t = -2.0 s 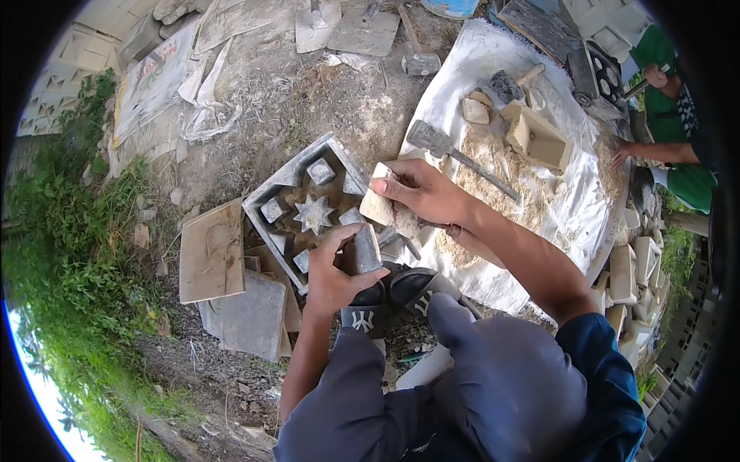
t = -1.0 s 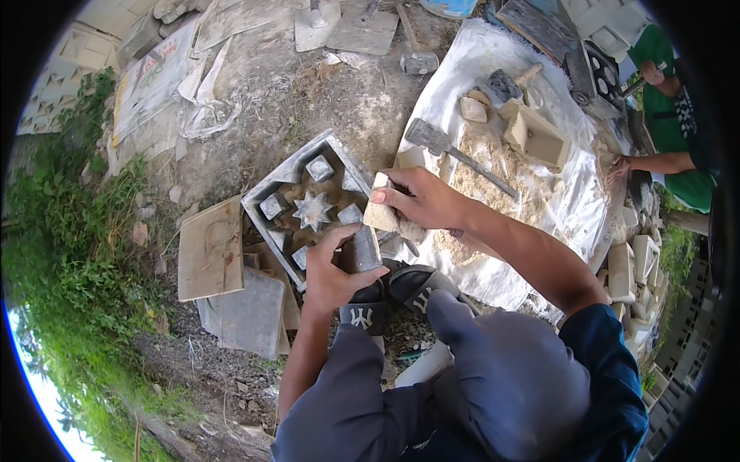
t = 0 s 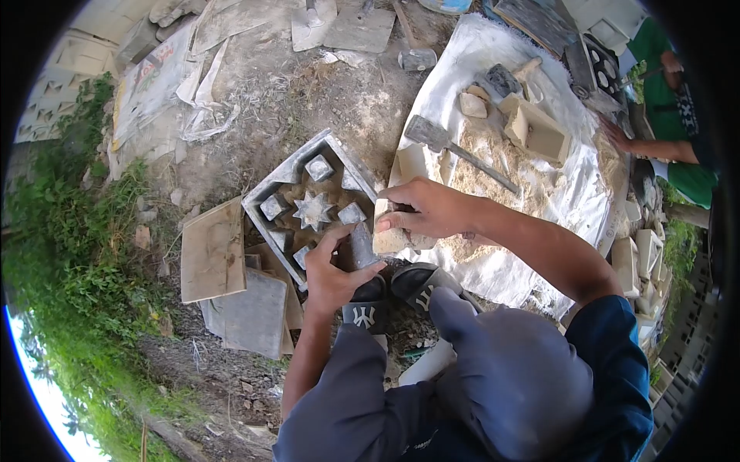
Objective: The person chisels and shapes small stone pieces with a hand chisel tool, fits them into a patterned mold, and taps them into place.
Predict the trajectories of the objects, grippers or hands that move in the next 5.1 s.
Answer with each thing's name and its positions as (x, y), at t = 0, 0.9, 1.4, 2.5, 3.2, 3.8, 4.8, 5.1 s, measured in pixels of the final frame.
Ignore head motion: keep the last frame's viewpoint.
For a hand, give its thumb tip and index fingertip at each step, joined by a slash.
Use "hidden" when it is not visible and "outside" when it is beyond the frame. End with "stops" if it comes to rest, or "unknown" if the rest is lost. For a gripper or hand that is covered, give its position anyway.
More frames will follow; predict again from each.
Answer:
metal tamper with flat block head: (362, 246) (331, 241) (331, 241) (339, 262) (344, 270) (335, 259) (340, 261) (341, 264)
trowel with wooden handle: (410, 229) (423, 185) (405, 211) (400, 247) (402, 242) (403, 252) (404, 241) (408, 235)
left hand: (381, 265)/(356, 227) (358, 258)/(320, 220) (357, 258)/(318, 221) (372, 286)/(332, 233) (374, 290)/(335, 240) (364, 279)/(326, 235) (369, 277)/(331, 238) (374, 283)/(333, 237)
right hand: (379, 225)/(379, 210) (439, 99)/(397, 116) (386, 172)/(379, 172) (381, 292)/(362, 254) (385, 283)/(361, 245) (383, 287)/(362, 257) (385, 275)/(361, 244) (393, 276)/(365, 233)

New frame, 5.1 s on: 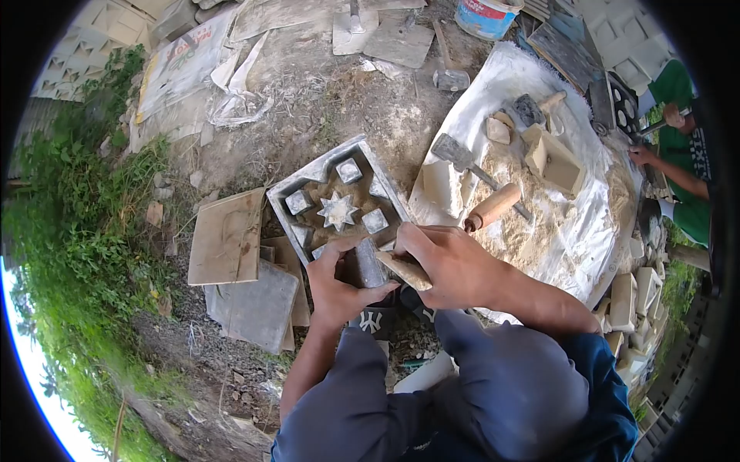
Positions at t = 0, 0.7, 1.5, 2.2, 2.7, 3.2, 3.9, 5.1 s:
metal tamper with flat block head: (368, 263) (378, 266) (362, 255) (358, 248) (380, 238) (400, 193) (342, 208) (317, 209)
trowel with wooden handle: (445, 240) (457, 210) (520, 216) (520, 216) (520, 216) (520, 216) (520, 216) hidden
left hand: (397, 285)/(363, 237) (401, 289)/(370, 238) (367, 279)/(330, 223) (281, 250)/(305, 222) (307, 241)/(329, 222) (298, 226)/(308, 206) (322, 224)/(308, 215) (323, 225)/(310, 216)
right hand: (416, 280)/(398, 236) (427, 211)/(423, 188) (411, 268)/(399, 256) (417, 258)/(436, 256) (444, 212)/(458, 221) (513, 96)/(515, 152) (345, 179)/(367, 203) (301, 147)/(337, 194)

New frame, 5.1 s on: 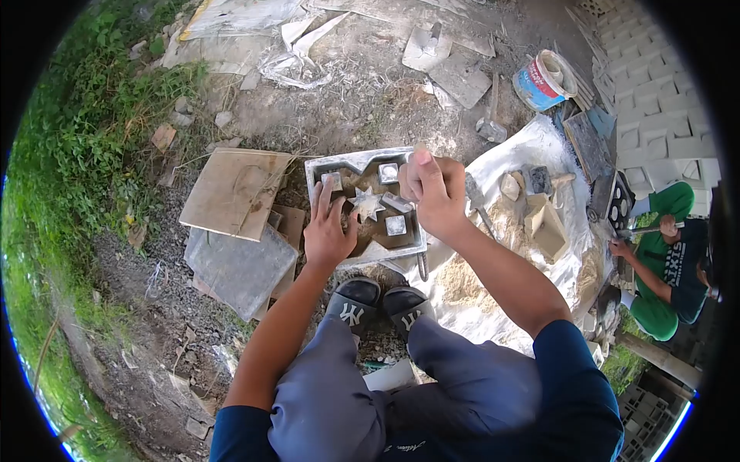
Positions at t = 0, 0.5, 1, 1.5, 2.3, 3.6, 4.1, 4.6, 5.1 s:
metal tamper with flat block head: (405, 200) (404, 201) (408, 201) (404, 198) (405, 195) (410, 195) (407, 197) (431, 183) (435, 205)
left hand: (353, 212)/(343, 200) (352, 212)/(342, 199) (354, 212)/(345, 194) (367, 216)/(362, 186) stops
right hand: (421, 147)/(422, 194) (420, 155)/(426, 201) (406, 160)/(415, 198) (387, 160)/(396, 193) (390, 153)/(392, 179) (397, 151)/(396, 179) (394, 150)/(399, 170) (446, 124)/(445, 175) (461, 158)/(457, 196)

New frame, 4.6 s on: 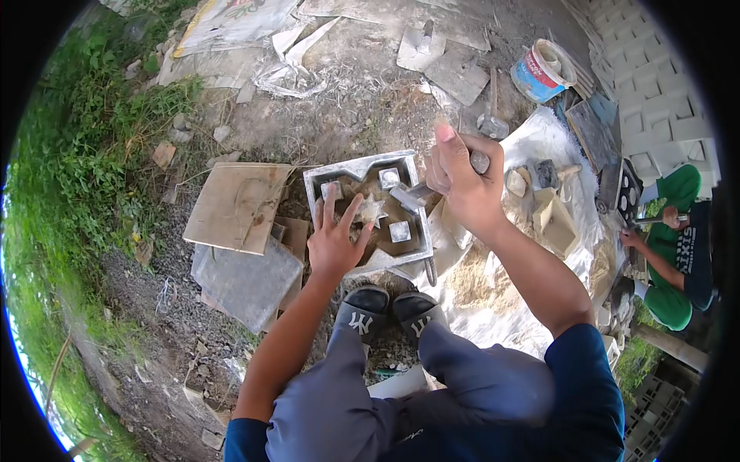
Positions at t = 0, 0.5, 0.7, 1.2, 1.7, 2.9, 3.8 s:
metal tamper with flat block head: (427, 188) (433, 211) (438, 210) (435, 226) (440, 230) (434, 248) (437, 241)
right hand: (438, 124)/(441, 178) (457, 160)/(456, 200) (470, 160)/(467, 206) (461, 214)/(450, 228) (478, 245)/(456, 241) (436, 276)/(432, 254) (433, 250)/(436, 236)

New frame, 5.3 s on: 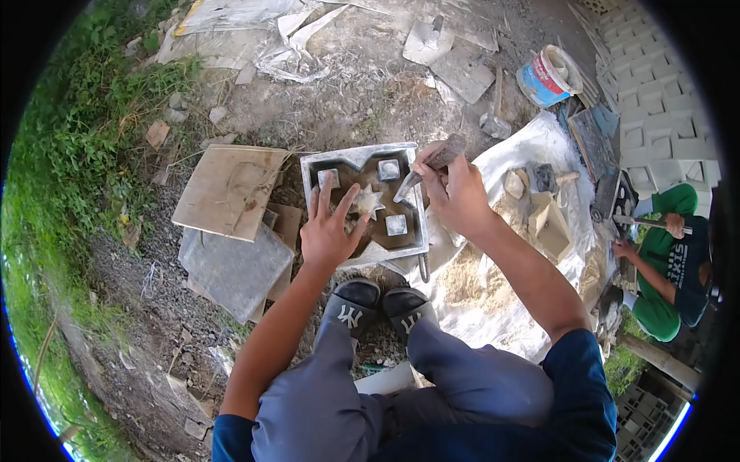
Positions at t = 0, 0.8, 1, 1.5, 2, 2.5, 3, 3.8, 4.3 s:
metal tamper with flat block head: (422, 171) (417, 173) (415, 171) (415, 186) (412, 172) (407, 171) stops
right hand: (421, 166)/(426, 158) (405, 171)/(429, 144) (409, 173)/(426, 151) (410, 187)/(424, 176) (403, 179)/(420, 161) (400, 173)/(419, 150) (396, 170)/(408, 152) (400, 174)/(414, 150) (400, 167)/(409, 140)

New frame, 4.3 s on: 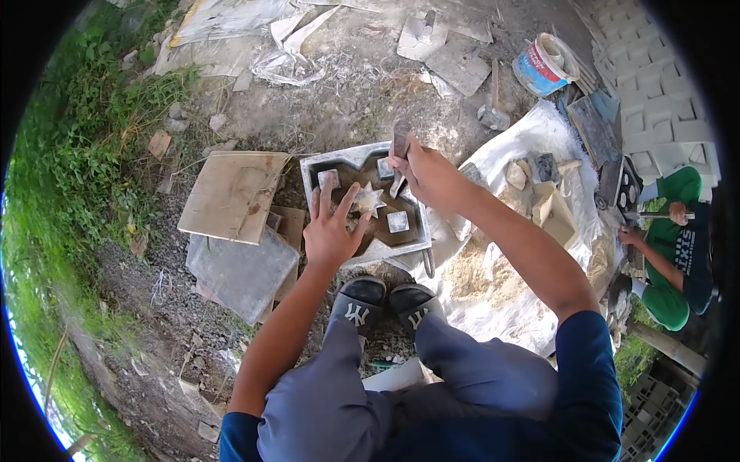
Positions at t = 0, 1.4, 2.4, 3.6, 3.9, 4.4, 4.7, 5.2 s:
metal tamper with flat block head: (400, 163) (399, 166) (388, 185) (396, 195) (395, 175) (392, 175) (393, 187) (395, 183)
right hand: (397, 164)/(404, 137) (390, 178)/(401, 159) (382, 184)/(383, 178) (395, 194)/(389, 180) (394, 185)/(391, 176) (391, 179)/(388, 173) (388, 197)/(383, 179) (392, 194)/(389, 176)

